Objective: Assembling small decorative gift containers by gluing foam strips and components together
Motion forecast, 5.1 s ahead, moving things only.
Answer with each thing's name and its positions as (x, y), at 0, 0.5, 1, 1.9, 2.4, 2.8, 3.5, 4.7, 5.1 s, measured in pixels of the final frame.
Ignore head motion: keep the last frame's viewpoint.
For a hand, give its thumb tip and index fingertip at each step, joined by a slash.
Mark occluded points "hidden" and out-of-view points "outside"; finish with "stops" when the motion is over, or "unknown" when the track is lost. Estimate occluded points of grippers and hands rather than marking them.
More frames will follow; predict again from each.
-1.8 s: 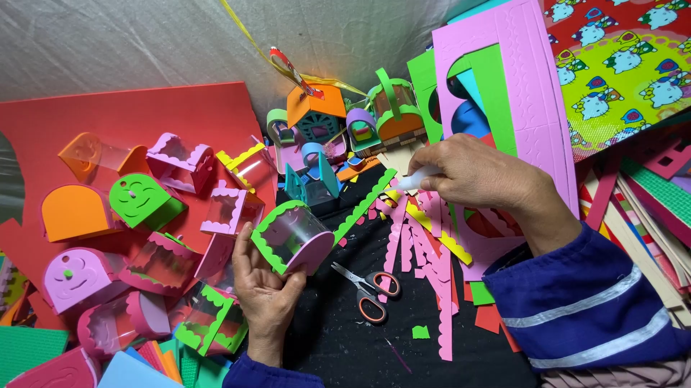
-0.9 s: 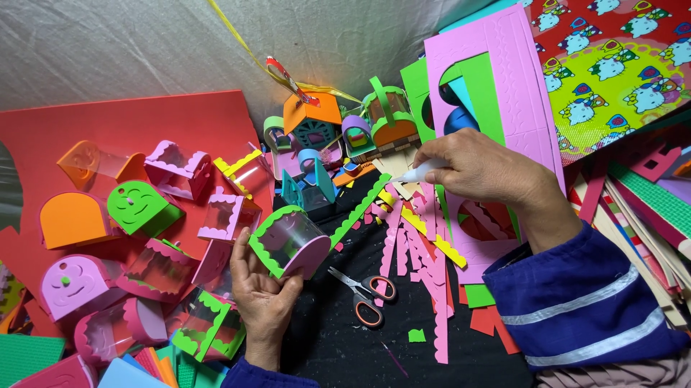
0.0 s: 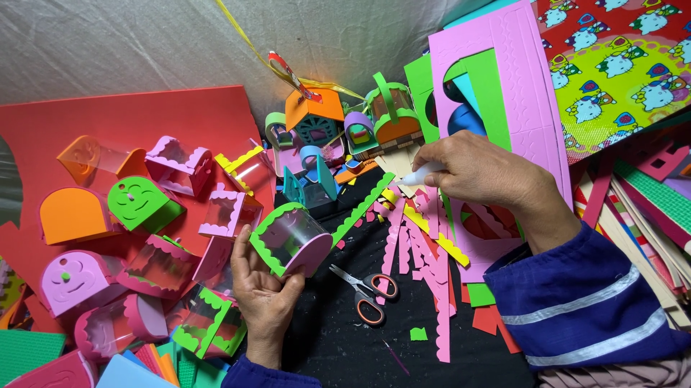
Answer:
clear arched container with pink ends and green trim: (292, 240) (290, 242) (271, 246) (266, 245) (262, 247) (269, 250) (286, 249) (269, 256) (259, 260)
small white glue bottle: (422, 175) (421, 131) (382, 163) (375, 167) (370, 171) stops
left hand: (300, 269)/(245, 227) (301, 270)/(245, 227) (288, 272)/(223, 238) (281, 271)/(218, 239) (278, 275)/(213, 241) (287, 281)/(217, 241) (304, 283)/(238, 240) (296, 281)/(226, 243) (292, 281)/(218, 245)
right hand: (425, 178)/(416, 177) (416, 153)/(412, 127) (380, 172)/(378, 157) (376, 182)/(377, 165) (373, 174)/(366, 163) (371, 150)/(371, 163) (350, 153)/(353, 170) (282, 213)/(288, 230) (269, 230)/(280, 245)

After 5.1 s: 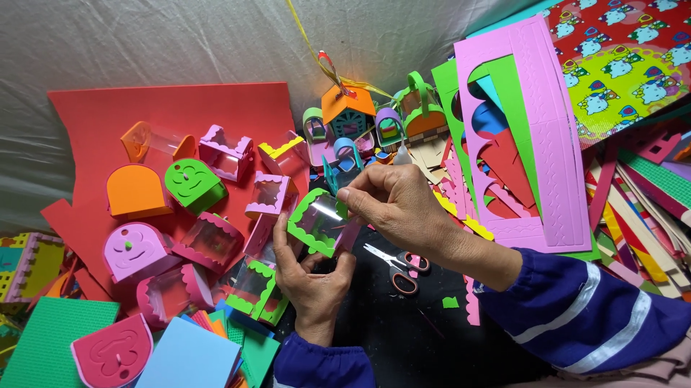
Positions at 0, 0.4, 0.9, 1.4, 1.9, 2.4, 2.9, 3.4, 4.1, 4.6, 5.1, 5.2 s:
clear arched container with pink ends and green trim: (323, 223) (321, 225) (314, 225) (316, 224) (320, 226) (347, 223) (355, 231) (355, 257) (354, 248) (346, 232) stops
left hand: (345, 247)/(283, 212) (343, 248)/(282, 213) (343, 249)/(278, 215) (336, 251)/(279, 213) (336, 253)/(279, 212) (355, 254)/(331, 241) (336, 243)/(348, 238) (327, 240)/(342, 224) (361, 259)/(355, 246) (364, 253)/(353, 249) (370, 257)/(358, 250) (366, 260)/(355, 248)
right hand: (338, 193)/(345, 207) (335, 206)/(343, 215) (326, 228)/(326, 231) (347, 233)/(321, 221) (358, 248)/(319, 233) (383, 247)/(344, 215) (392, 257)/(345, 214) (381, 277)/(342, 225) (394, 287)/(351, 237) (394, 272)/(352, 215) (366, 252)/(365, 254) (372, 256)/(373, 255)

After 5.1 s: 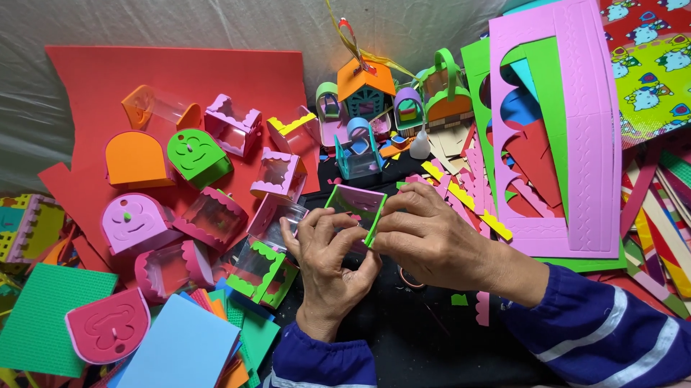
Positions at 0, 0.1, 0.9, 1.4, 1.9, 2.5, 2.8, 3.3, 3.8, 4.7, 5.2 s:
clear arched container with pink ends and green trim: (355, 216) (354, 215) (364, 220) (363, 228) (368, 230) (380, 243) (384, 246) (390, 252) (392, 254) (375, 233) (375, 238)
scissors with black and orange handles: (410, 276) (410, 276) (419, 249) (425, 254) (419, 259) (459, 208) (449, 219) (421, 243) (420, 243) (414, 234) (412, 232)
left hand: (380, 247)/(368, 239) (376, 250)/(366, 237) (361, 236)/(343, 224) (340, 236)/(325, 221) (343, 239)/(326, 222) (358, 246)/(348, 225) (363, 250)/(348, 227) (381, 259)/(363, 228) (385, 264)/(364, 227) (389, 258)/(367, 227) (385, 251)/(367, 227)
right hand: (379, 242)/(377, 244) (384, 247)/(385, 246) (406, 259)/(410, 245) (431, 263)/(416, 235) (443, 277)/(434, 257) (460, 223)/(434, 202) (453, 259)/(424, 210) (434, 262)/(407, 231) (441, 251)/(412, 237) (421, 243)/(407, 221) (421, 236)/(411, 223)

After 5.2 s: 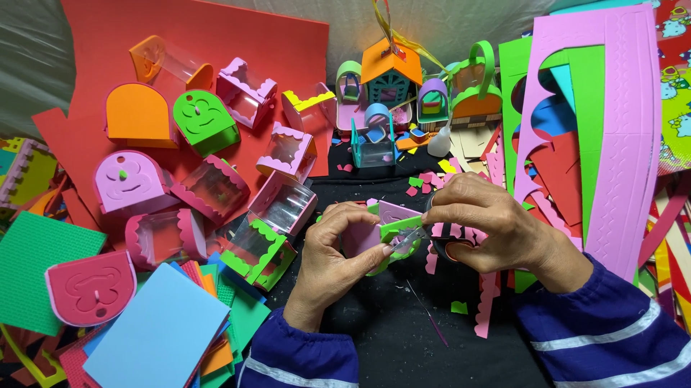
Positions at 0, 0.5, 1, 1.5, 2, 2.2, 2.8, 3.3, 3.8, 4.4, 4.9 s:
clear arched container with pink ends and green trim: (383, 234) (393, 245) (390, 239) (391, 234) (371, 205) (379, 204) (387, 203) (394, 204) (394, 205) (393, 207) (389, 207)
scissors with black and orange handles: (428, 234) (429, 248) (427, 245) (431, 228) (415, 220) (417, 217) (437, 223) stops
left hand: (392, 249)/(377, 222) (399, 262)/(388, 232) (398, 254)/(386, 225) (399, 255)/(385, 226) (355, 217)/(345, 203) (364, 221)/(353, 207) (386, 222)/(395, 223) (388, 226)/(396, 236) (394, 227)/(398, 240) (395, 227)/(400, 238) (386, 223)/(391, 237)
right hand: (431, 239)/(424, 223) (438, 249)/(422, 237) (433, 249)/(420, 236) (434, 237)/(425, 219) (428, 233)/(435, 221) (433, 233)/(438, 238) (403, 228)/(403, 217) (398, 235)/(404, 219) (399, 236)/(405, 232) (401, 234)/(405, 236) (401, 235)/(399, 230)

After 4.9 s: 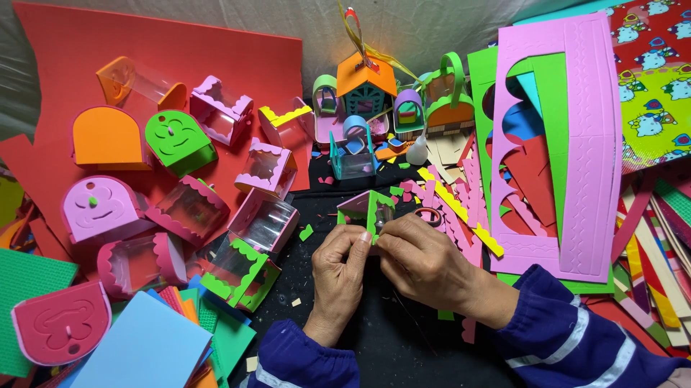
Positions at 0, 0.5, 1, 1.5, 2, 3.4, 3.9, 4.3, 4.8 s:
clear arched container with pink ends and green trim: (367, 218) (361, 216) (366, 212) (365, 203) (389, 213) (302, 248) (294, 243) (290, 241) (262, 244)
small green foam scrap: (445, 315) (445, 315) (445, 315) (445, 315) (445, 315) (445, 315) (435, 317) (410, 255) hidden
left hand: (366, 234)/(372, 248) (359, 230)/(369, 241) (357, 230)/(367, 238) (327, 222)/(348, 221) (367, 241)/(370, 234) (268, 228)/(320, 201) (276, 286)/(283, 219) (319, 279)/(259, 215) (292, 274)/(240, 223)
right hand: (380, 245)/(377, 241) (392, 251)/(369, 237) (404, 256)/(369, 232) (403, 224)/(403, 168) (399, 242)/(395, 173) (387, 277)/(374, 277) (448, 324)/(429, 310) (417, 256)/(404, 252) (422, 204)/(415, 193)

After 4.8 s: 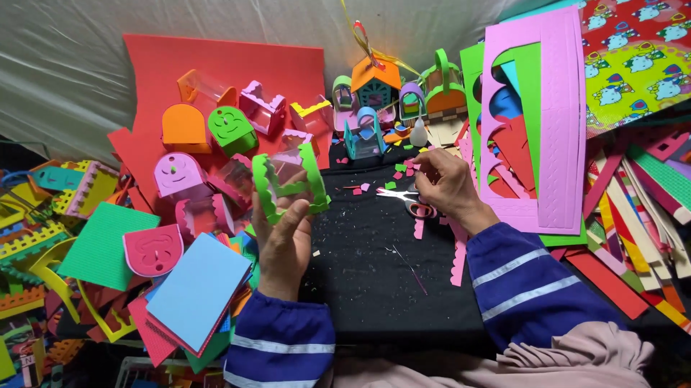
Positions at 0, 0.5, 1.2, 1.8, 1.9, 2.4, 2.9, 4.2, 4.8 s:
clear arched container with pink ends and green trim: (289, 183) (225, 187) (172, 141) (186, 157) stops
left hand: (308, 200)/(275, 167) (226, 192)/(198, 180) (213, 149)/(135, 129) (212, 181)/(152, 155) (213, 181)/(152, 156) (175, 153)/(96, 124) (389, 223)/(386, 236) (358, 173)/(358, 170) (373, 177)/(372, 183)
right hand: (420, 172)/(413, 162) (408, 181)/(396, 174) (406, 186)/(393, 179) (407, 189)/(398, 183) (407, 189)/(397, 184) (403, 188)/(398, 187) (394, 184)/(399, 186) (317, 294)/(331, 305) (466, 166)/(465, 158)

